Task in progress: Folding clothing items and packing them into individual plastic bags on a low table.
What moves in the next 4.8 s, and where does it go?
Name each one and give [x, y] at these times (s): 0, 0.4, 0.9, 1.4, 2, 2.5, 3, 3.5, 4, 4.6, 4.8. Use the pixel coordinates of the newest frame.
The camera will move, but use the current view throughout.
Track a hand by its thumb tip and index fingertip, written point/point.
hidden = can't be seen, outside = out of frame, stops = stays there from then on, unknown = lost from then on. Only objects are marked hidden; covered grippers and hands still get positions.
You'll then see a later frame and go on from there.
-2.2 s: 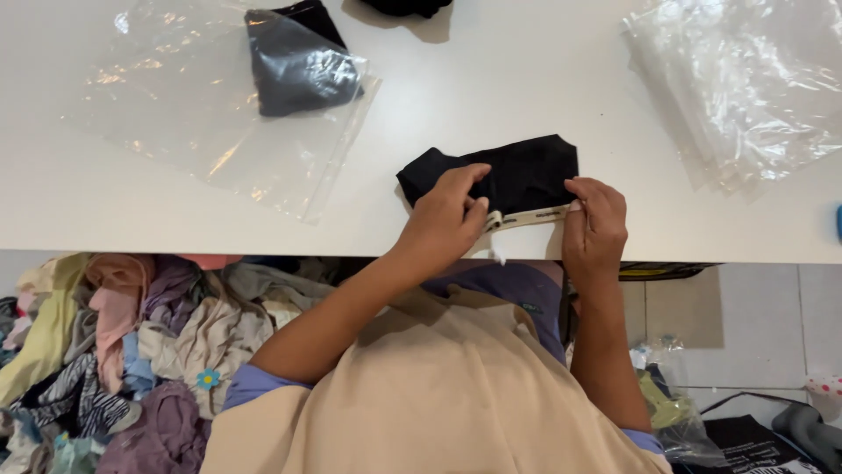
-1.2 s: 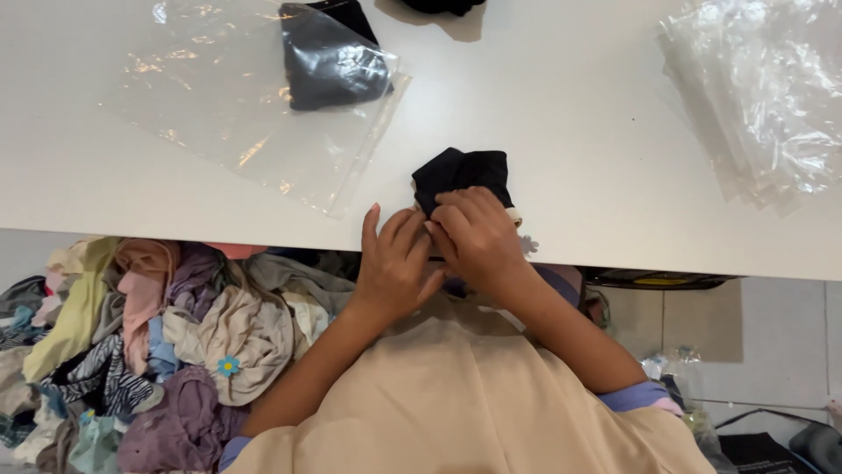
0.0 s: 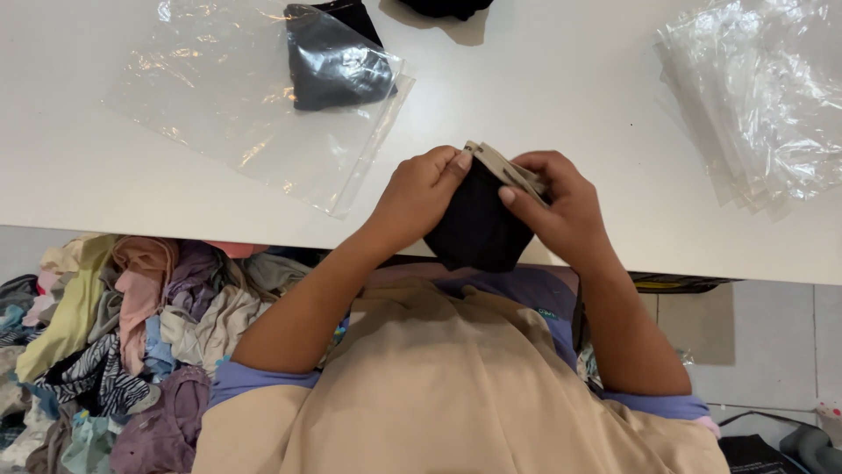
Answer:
black underwear with beige waistband: [483, 213] [481, 203] [474, 185] [592, 138] [570, 147] stops
clear plastic bag: [261, 99] [261, 99] [261, 99] [223, 74] [205, 52] [215, 83] [290, 140] [324, 156] [323, 148] [315, 150] [348, 136]
black garment with dotted panel: [443, 8] [443, 8] [443, 8] [443, 8] [434, 8] [465, 96] [420, 253] [444, 230] [446, 235] [448, 215] [449, 199]
left hand: [465, 156]/[465, 179] [462, 179]/[452, 167] [443, 179]/[448, 158] [344, 176]/[323, 149] [325, 176]/[320, 161] [323, 174]/[324, 167] [345, 202]/[356, 193] [398, 214]/[399, 199] [421, 218]/[411, 197] [425, 212]/[418, 200] [422, 215]/[420, 203]
right hand: [496, 194]/[509, 167] [498, 174]/[517, 158] [447, 220]/[460, 173] [514, 113]/[522, 73] [447, 8]/outside [468, 109]/[466, 47] [434, 243]/[416, 197] [455, 212]/[458, 209] [446, 214]/[457, 207] [460, 195]/[465, 199] [462, 179]/[470, 175]

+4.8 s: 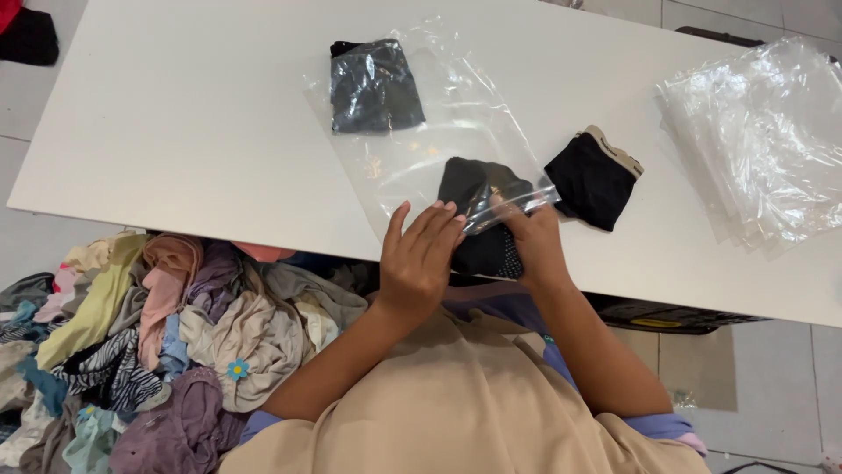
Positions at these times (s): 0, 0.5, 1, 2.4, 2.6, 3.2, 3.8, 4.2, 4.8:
clear plastic bag: [429, 136] [437, 122] [446, 121] [396, 85] [386, 69] [478, 108] [499, 155] stops
black garment with dotted panel: [484, 217] [487, 198] [476, 191] [395, 73] [381, 55] [455, 57] [476, 83] [481, 90] [475, 82]
left hand: [465, 225]/[465, 214] [460, 227]/[462, 214] [446, 210]/[456, 198] [459, 151]/[469, 138] [459, 147]/[469, 135] [516, 202]/[516, 165] [485, 121]/[478, 76] [487, 129]/[481, 79] [491, 127]/[479, 73]
right hand: [495, 201]/[500, 199] [494, 186]/[505, 184] [475, 241]/[510, 191] [422, 135]/[408, 91] [393, 123]/[394, 65] [465, 118]/[466, 71] [462, 173]/[483, 125] [471, 184]/[473, 144] [550, 279]/[522, 268]

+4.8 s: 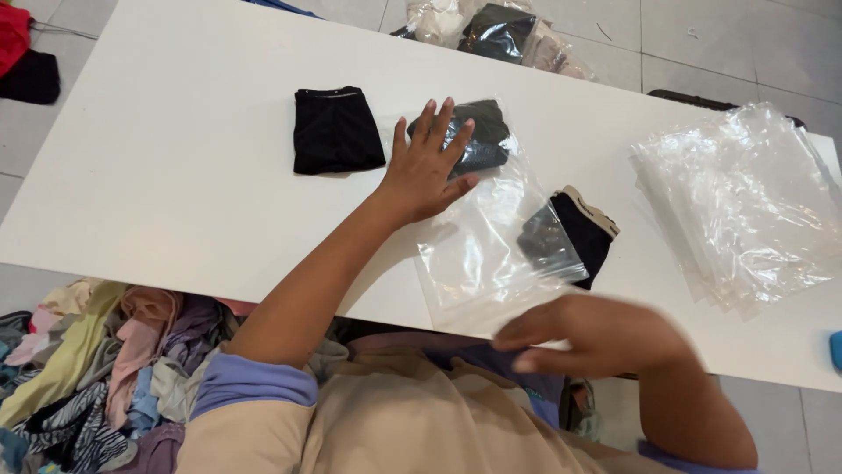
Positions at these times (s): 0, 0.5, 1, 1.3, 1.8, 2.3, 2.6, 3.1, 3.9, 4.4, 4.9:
clear plastic bag: [487, 213] [470, 211] [467, 202] [489, 218] [489, 218] [489, 218] [489, 218] [489, 218] [449, 220] [444, 220] [471, 226]
black garment with dotted panel: [463, 136] [444, 120] [460, 90] [457, 213] stops
folded black underwear with thin trim: [337, 130] [337, 130] [337, 130] [337, 130] [363, 134] [352, 158] [489, 281] [537, 322] [549, 323] [557, 329] [525, 328]
left hand: [478, 179]/[468, 126] [481, 191]/[478, 138] [475, 192]/[474, 133] [484, 188]/[463, 121] [347, 155]/[316, 151] [346, 150]/[335, 139] [474, 278]/[468, 252] [498, 328]/[489, 299] [473, 301]/[446, 263] [481, 307]/[478, 280] [507, 308]/[505, 286]
right hand: [529, 336]/[503, 321] [488, 144]/[490, 136] [472, 145]/[485, 116] [477, 157]/[496, 109] [505, 304]/[497, 276] [507, 323]/[496, 302] [551, 290]/[491, 272] [572, 309]/[569, 287] [584, 320]/[572, 293] [591, 327]/[580, 302] [557, 321]/[542, 301]

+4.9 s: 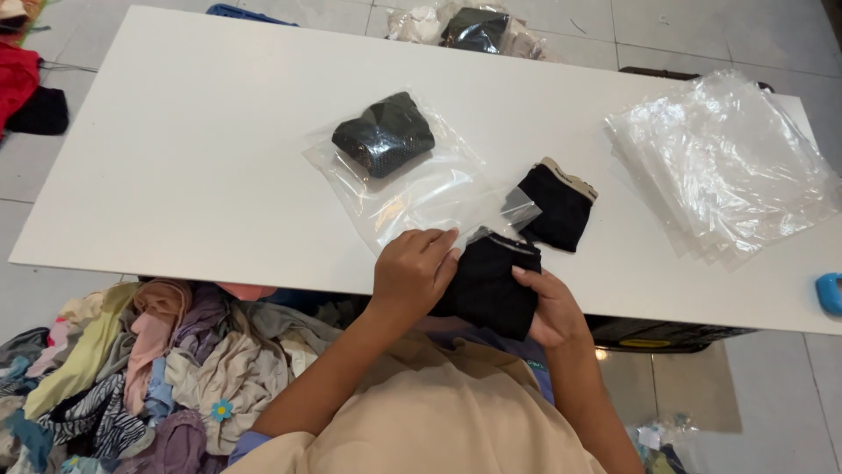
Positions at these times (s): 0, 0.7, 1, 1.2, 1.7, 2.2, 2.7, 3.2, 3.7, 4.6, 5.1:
clear plastic bag: [421, 182] [410, 177] [418, 175] [429, 179] [453, 184] [450, 188] [460, 199] [447, 185] [445, 177] [436, 165] [432, 160]
folded black underwear with thin trim: [492, 284] [463, 225] [447, 212] [457, 216] [461, 225] [447, 194] [458, 189] [452, 183] [448, 169] [441, 158] [443, 153]
left hand: [458, 249]/[456, 232] [465, 251]/[464, 229] [466, 253]/[466, 231] [462, 252]/[465, 234] [465, 260]/[467, 245] [467, 262]/[469, 248] [463, 211]/[458, 179] [435, 180]/[431, 142] [437, 182]/[430, 141] [438, 187]/[427, 139] [437, 193]/[427, 147]
right hand: [519, 273]/[505, 257] [486, 222]/[479, 220] [465, 211]/[463, 208] [464, 228]/[486, 204] [462, 273]/[479, 234] [429, 240]/[434, 201] [442, 242]/[457, 202] [445, 251]/[458, 205] [448, 242]/[461, 199] [439, 242]/[452, 201] [464, 254]/[462, 214]

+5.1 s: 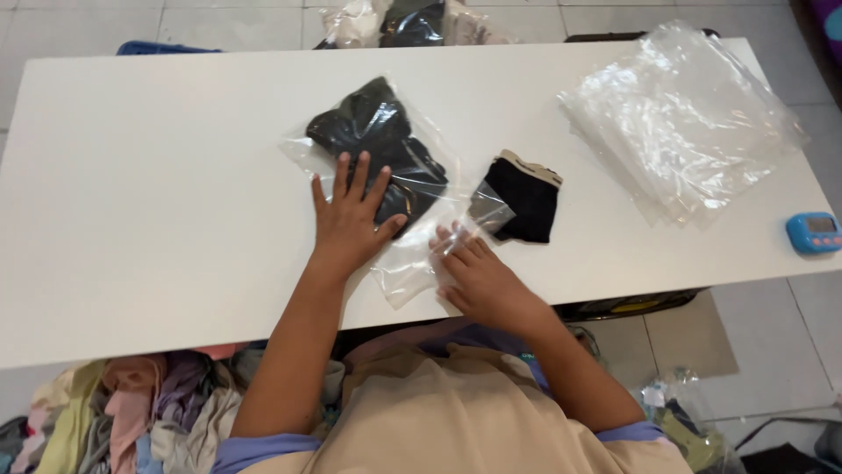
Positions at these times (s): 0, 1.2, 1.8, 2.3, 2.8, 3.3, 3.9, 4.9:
black underwear with beige waistband: [518, 198] [483, 222] [441, 231] [521, 244] [463, 259] [442, 239] [447, 231] [428, 206]
clear plastic bag: [392, 188] [363, 176] [363, 176] [356, 173] [369, 172] [374, 173] [373, 172] [372, 163]
folded black underwear with thin trim: [401, 184] [364, 170] stops
left hand: [404, 220]/[386, 172] [422, 219]/[426, 189] [419, 219]/[422, 202] [420, 249]/[408, 233] [428, 227]/[428, 218] [433, 233]/[435, 221] stops
right hand: [441, 284]/[434, 241] [495, 212]/[503, 198] [462, 215]/[452, 205] [548, 226]/[529, 213] [483, 239]/[474, 236] [452, 222]/[455, 221] [455, 242]/[478, 210] [440, 258]/[434, 232]

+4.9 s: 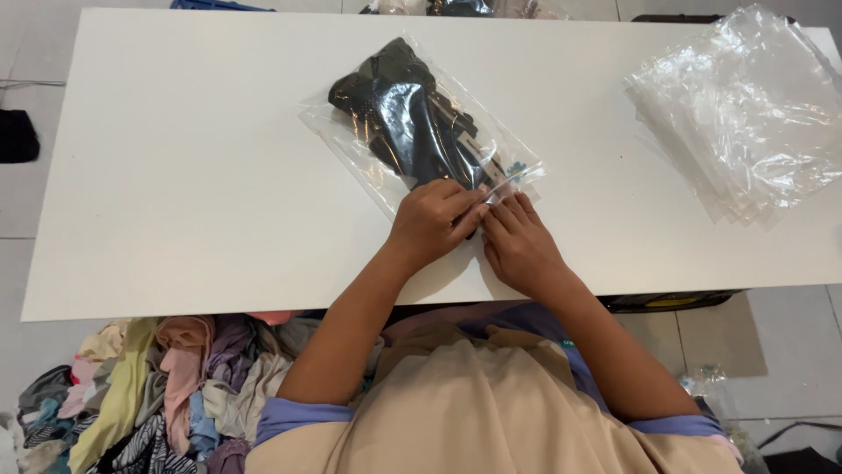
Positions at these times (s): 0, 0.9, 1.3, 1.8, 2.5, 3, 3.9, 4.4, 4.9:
black underwear with beige waistband: [468, 180] [465, 171] [459, 172] [438, 182] stops
clear plastic bag: [418, 132] [418, 136] [413, 135] [399, 148] [404, 151] [415, 145] [397, 156] [402, 165] [407, 179]
left hand: [485, 209]/[483, 194] [486, 209]/[481, 196] [486, 213]/[476, 195] [474, 223]/[463, 166] [474, 228]/[460, 180] [477, 222]/[462, 180] [475, 234]/[463, 176] [472, 220]/[438, 151] [420, 126]/[361, 87]
right hand: [480, 235]/[476, 207] [483, 252]/[478, 223] [468, 265]/[472, 228] [378, 110]/[370, 68] [360, 104]/[356, 72] [327, 142]/[316, 114] [383, 99]/[374, 70] [380, 100]/[373, 75] [379, 105]/[375, 76]

